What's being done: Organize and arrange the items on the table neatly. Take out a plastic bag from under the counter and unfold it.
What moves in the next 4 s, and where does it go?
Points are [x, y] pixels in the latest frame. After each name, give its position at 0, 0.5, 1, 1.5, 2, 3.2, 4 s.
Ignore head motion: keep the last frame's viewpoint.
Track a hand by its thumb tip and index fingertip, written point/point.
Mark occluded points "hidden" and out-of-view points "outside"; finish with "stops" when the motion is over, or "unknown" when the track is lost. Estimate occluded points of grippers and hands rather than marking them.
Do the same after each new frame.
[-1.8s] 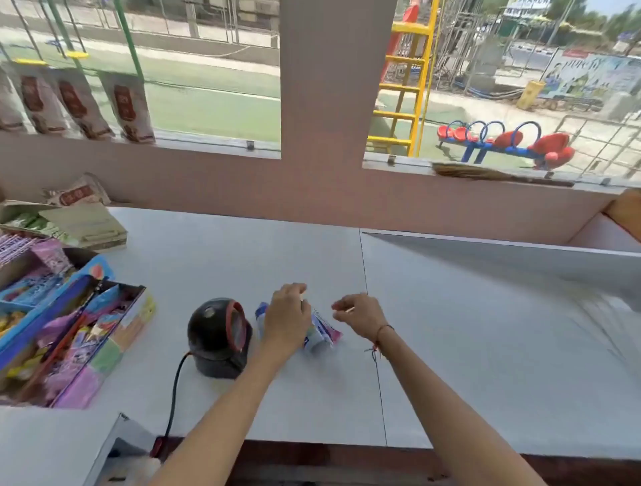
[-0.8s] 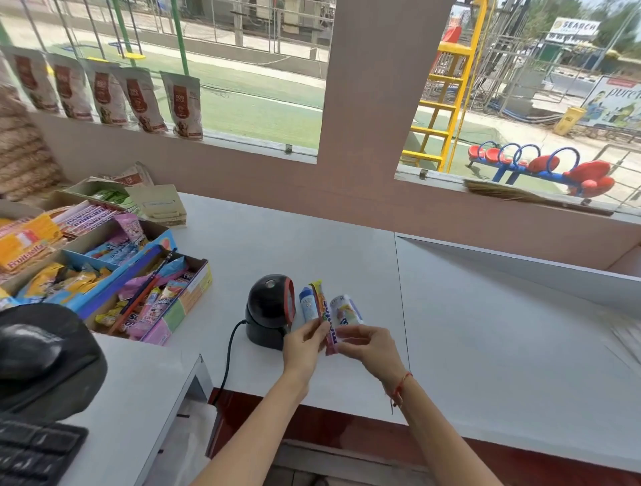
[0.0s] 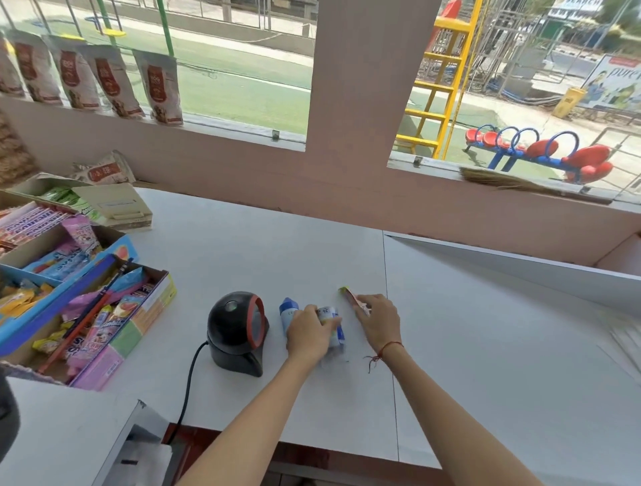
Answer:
pink candy bar: [356, 302] [368, 320] stops
white bottle with printed label: [332, 328] [344, 332] [315, 312] [339, 295] stops
small blue-capped bottle: [288, 314] [288, 314] [288, 314] [289, 315] [317, 320] [352, 323] [351, 325]
left hand: [336, 314]/[319, 312] [331, 328]/[325, 319] [291, 331]/[302, 323] [301, 339]/[285, 320] [309, 338]/[315, 333] [327, 356]/[331, 339] outside
right hand: [355, 306]/[355, 301] [342, 358]/[347, 325] [298, 324]/[317, 295] [333, 293]/[344, 268] [320, 308]/[320, 312] [351, 343]/[370, 322] outside

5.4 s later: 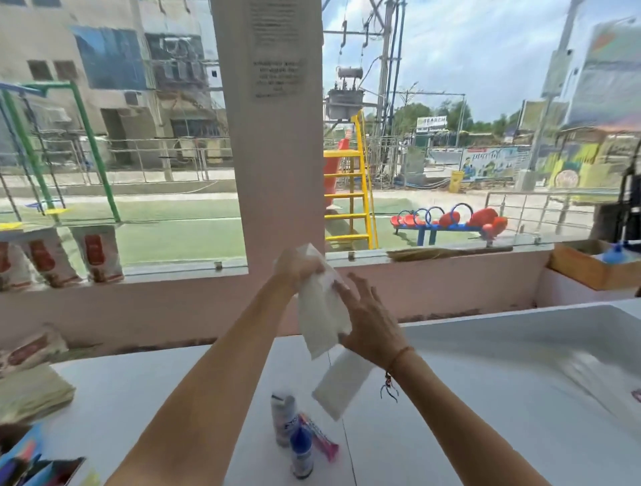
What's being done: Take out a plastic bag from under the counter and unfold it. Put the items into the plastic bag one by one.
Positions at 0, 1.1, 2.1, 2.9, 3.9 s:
pink candy bar: [319, 437] [319, 437] [319, 437] [319, 437] [277, 338]
white bottle with printed label: [284, 418] [284, 418] [284, 418] [287, 332] hidden
white plastic bag with red print: [322, 309] [316, 294] [303, 315] [288, 321] [277, 335]
left hand: [324, 267]/[311, 259] [298, 231]/[302, 235] [265, 301]/[267, 309] [253, 315]/[255, 324] [257, 328]/[258, 341]
right hand: [334, 331]/[335, 284] [321, 245]/[320, 238] [273, 380]/[275, 360] [287, 336]/[294, 322] [280, 341]/[282, 332]

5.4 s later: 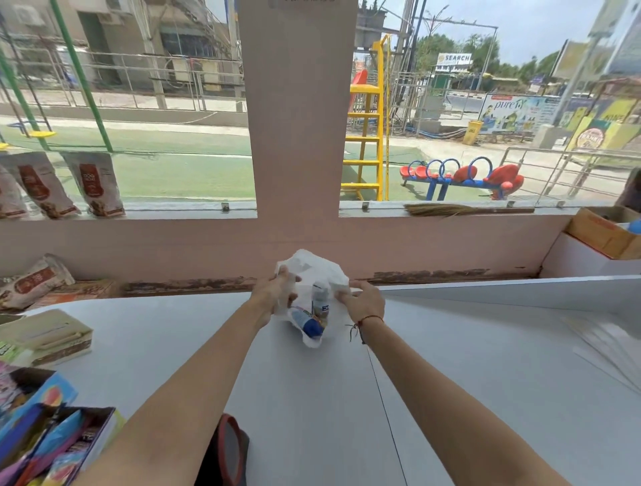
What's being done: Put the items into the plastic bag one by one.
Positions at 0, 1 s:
white plastic bag with red print: [312, 293] [320, 278]
left hand: [289, 266]/[301, 282] [296, 187]/[282, 191]
right hand: [335, 293]/[349, 285] [360, 203]/[361, 180]

